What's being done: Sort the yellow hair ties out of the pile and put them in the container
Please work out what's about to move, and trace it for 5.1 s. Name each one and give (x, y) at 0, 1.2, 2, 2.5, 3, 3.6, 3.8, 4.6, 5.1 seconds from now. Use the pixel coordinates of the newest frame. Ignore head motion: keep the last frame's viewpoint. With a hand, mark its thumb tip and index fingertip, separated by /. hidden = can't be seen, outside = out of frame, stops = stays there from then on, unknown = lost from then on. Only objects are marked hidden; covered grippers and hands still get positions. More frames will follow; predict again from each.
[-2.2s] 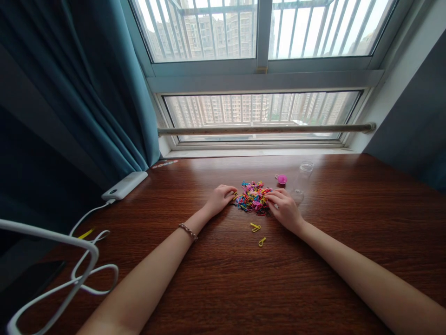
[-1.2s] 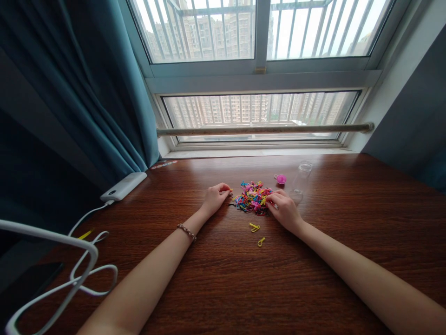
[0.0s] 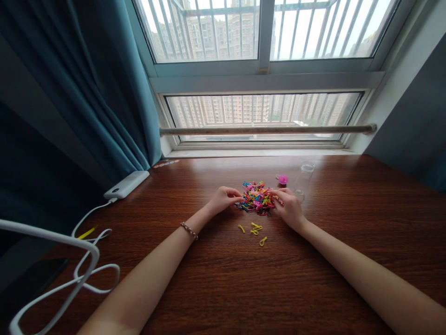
yellow hair tie: (270, 195) (251, 241) stops
yellow hair tie: (243, 197) (236, 191) (256, 221) stops
yellow hair tie: hidden hidden hidden hidden hidden hidden hidden (232, 190) (241, 226)
left hand: (244, 200)/(242, 202) (236, 191)/(234, 193) (251, 207)/(258, 203) (242, 196)/(244, 197) (238, 194)/(240, 193) (236, 191)/(237, 190) (235, 188)/(236, 187) (232, 184)/(230, 184) (245, 197)/(245, 199)
right hand: (274, 198)/(268, 193) (262, 230)/(249, 226) (278, 197)/(271, 196) (274, 200)/(269, 198) (274, 198)/(270, 195) (273, 198)/(267, 196) (274, 198)/(267, 196) (266, 209)/(259, 205) (272, 201)/(268, 196)

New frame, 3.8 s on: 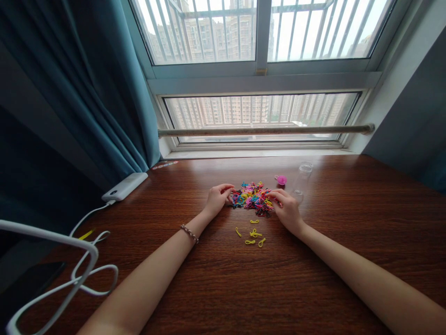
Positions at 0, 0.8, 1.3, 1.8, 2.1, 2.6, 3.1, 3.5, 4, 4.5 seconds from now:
yellow hair tie: hidden (230, 191) (240, 227) stops
yellow hair tie: hidden hidden hidden hidden hidden (247, 199) (246, 196) (251, 217) (245, 251) (245, 251)
yellow hair tie: hidden hidden hidden hidden hidden (274, 194) (274, 193) (272, 193) (243, 238) (243, 238)
left hand: (234, 189)/(235, 188) (231, 185)/(229, 184) (243, 198)/(243, 200) (231, 187)/(231, 191) (243, 207)/(243, 204) (246, 208)/(246, 211) (244, 198)/(245, 199) (253, 216)/(255, 218) (243, 200)/(245, 199) (241, 195)/(242, 195)
right hand: (272, 199)/(266, 197) (264, 209)/(258, 205) (271, 201)/(267, 197) (274, 196)/(269, 196) (274, 195)/(271, 197) (275, 195)/(274, 190) (275, 194)/(273, 191) (273, 195)/(270, 192) (264, 207)/(260, 206) (279, 191)/(277, 190)

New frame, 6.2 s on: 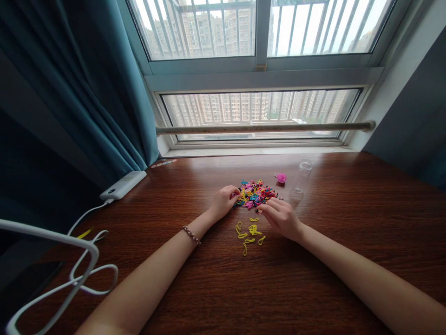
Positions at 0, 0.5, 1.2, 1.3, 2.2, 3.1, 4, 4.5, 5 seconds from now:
left hand: (240, 196)/(240, 197) (239, 194)/(240, 192) (237, 192)/(240, 192) (238, 192)/(239, 192) (255, 215)/(256, 218) (238, 199)/(238, 200) (235, 191)/(236, 191) (235, 191)/(236, 183) (234, 191)/(234, 191)
right hand: (262, 213)/(257, 212) (265, 202)/(260, 200) (256, 218)/(254, 220) (257, 215)/(255, 217) (270, 198)/(267, 192) (273, 195)/(268, 190) (268, 202)/(261, 201) (262, 209)/(258, 205) (263, 206)/(261, 206)

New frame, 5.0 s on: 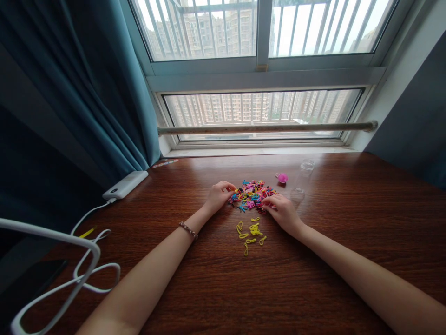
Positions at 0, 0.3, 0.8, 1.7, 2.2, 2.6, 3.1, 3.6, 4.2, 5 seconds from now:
yellow hair tie: (236, 190) (235, 187) (260, 222) hidden hidden hidden hidden hidden hidden hidden
left hand: (235, 191)/(235, 191) (235, 190)/(235, 189) (260, 221)/(261, 217) (240, 198)/(241, 199) (243, 196)/(244, 199) (260, 221)/(259, 227) (244, 201)/(244, 202) (242, 197)/(243, 198) (241, 193)/(244, 192) (236, 192)/(242, 190)
right hand: (264, 206)/(262, 206) (269, 200)/(264, 199) (272, 195)/(270, 194) (254, 224)/(248, 228) (272, 198)/(264, 192) (270, 199)/(261, 192) (276, 193)/(268, 190) (275, 193)/(276, 191) (262, 222)/(250, 220) (284, 189)/(279, 186)

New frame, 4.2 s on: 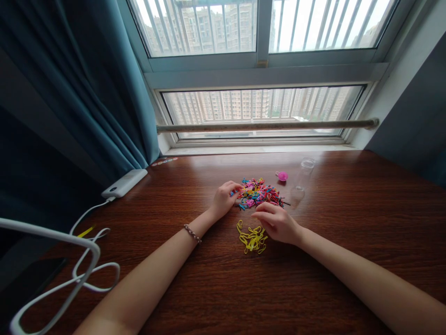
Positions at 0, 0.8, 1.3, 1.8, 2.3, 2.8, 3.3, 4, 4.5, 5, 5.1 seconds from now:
yellow hair tie: hidden hidden (238, 192) (270, 232) (268, 229) stops
left hand: (241, 191)/(243, 190) (235, 190)/(242, 189) (238, 191)/(241, 192) (267, 233)/(273, 236) (251, 199)/(251, 200) (241, 194)/(247, 188) (242, 196)/(243, 186) (234, 189)/(232, 189) (238, 194)/(246, 191) (239, 194)/(242, 193) (238, 193)/(241, 192)
right hand: (262, 221)/(250, 219) (284, 187)/(279, 184) (279, 193)/(274, 185) (277, 195)/(274, 188) (275, 191)/(274, 190) (277, 189)/(276, 189) (276, 188)/(280, 193) (279, 186)/(277, 188) (282, 185)/(280, 188) (283, 193)/(280, 185) (284, 194)/(281, 190)

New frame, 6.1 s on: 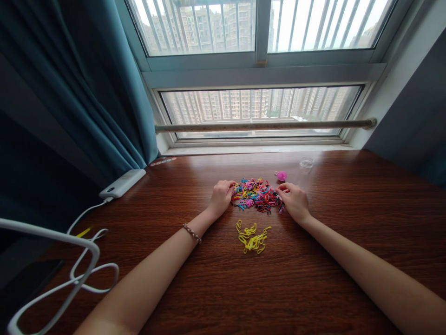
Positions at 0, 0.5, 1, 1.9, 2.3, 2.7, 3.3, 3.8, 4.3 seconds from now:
yellow hair tie: (277, 191) (258, 218) hidden hidden hidden hidden hidden hidden hidden
yellow hair tie: hidden hidden hidden hidden hidden hidden (274, 190) (262, 210) hidden
yellow hair tie: hidden hidden hidden hidden hidden hidden (240, 193) (239, 193) (251, 206)
left hand: (234, 187)/(237, 186) (234, 188)/(237, 187) (262, 219)/(266, 213) (236, 188)/(236, 191) (239, 191)/(239, 191) (243, 196)/(242, 195) (239, 191)/(239, 193) (238, 191)/(238, 192) (250, 204)/(250, 207)
right hand: (277, 189)/(278, 191) (262, 215)/(264, 218) (276, 191)/(272, 188) (274, 192)/(272, 189) (272, 193)/(271, 192) (268, 199)/(268, 201) (275, 190)/(273, 192) (265, 210)/(262, 212) (273, 193)/(268, 191)

